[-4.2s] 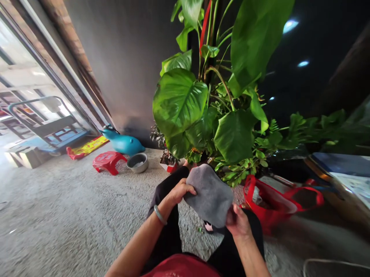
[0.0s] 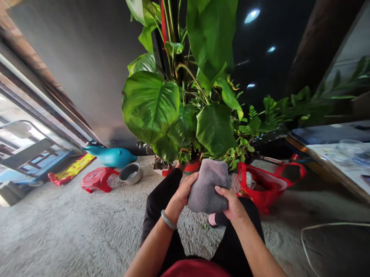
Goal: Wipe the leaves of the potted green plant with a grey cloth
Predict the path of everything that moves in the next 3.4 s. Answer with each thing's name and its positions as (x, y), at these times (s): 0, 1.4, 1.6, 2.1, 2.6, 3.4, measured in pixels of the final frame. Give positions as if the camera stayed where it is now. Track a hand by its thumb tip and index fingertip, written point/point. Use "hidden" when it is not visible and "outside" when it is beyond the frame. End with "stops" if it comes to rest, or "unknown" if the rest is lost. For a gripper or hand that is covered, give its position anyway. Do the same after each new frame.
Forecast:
grey cloth: (208, 187) (238, 118) (234, 181) (210, 151) (255, 116) (201, 170)
left hand: (201, 173)/(204, 176) (198, 145)/(194, 145) (192, 145)/(189, 146) (171, 144)/(168, 149) unknown
right hand: (214, 185)/(216, 182) (242, 128)/(241, 130) (247, 169)/(248, 174) (220, 151)/(220, 155) (254, 136)/(258, 133) (211, 163)/(214, 163)

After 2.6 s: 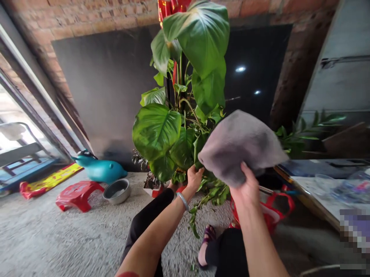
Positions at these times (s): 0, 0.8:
grey cloth: (240, 147) (194, 192)
right hand: (240, 163)/(243, 161) (203, 184)/(206, 185)

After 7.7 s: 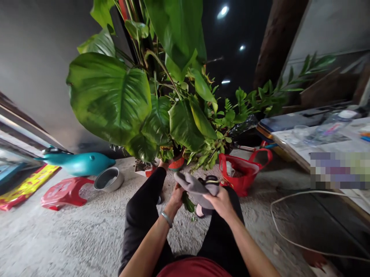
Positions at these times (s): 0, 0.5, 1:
grey cloth: (198, 189) (204, 177) (239, 185)
left hand: (189, 184)/(186, 179) (193, 184)/(192, 179) (203, 193)/(200, 183)
right hand: (204, 191)/(205, 189) (208, 178)/(211, 176) (244, 192)/(243, 187)

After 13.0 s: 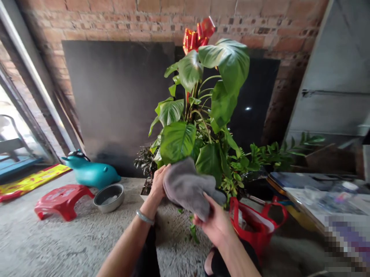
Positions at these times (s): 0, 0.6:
grey cloth: (191, 189) (190, 168)
right hand: (202, 186)/(204, 192) (202, 173)/(203, 180)

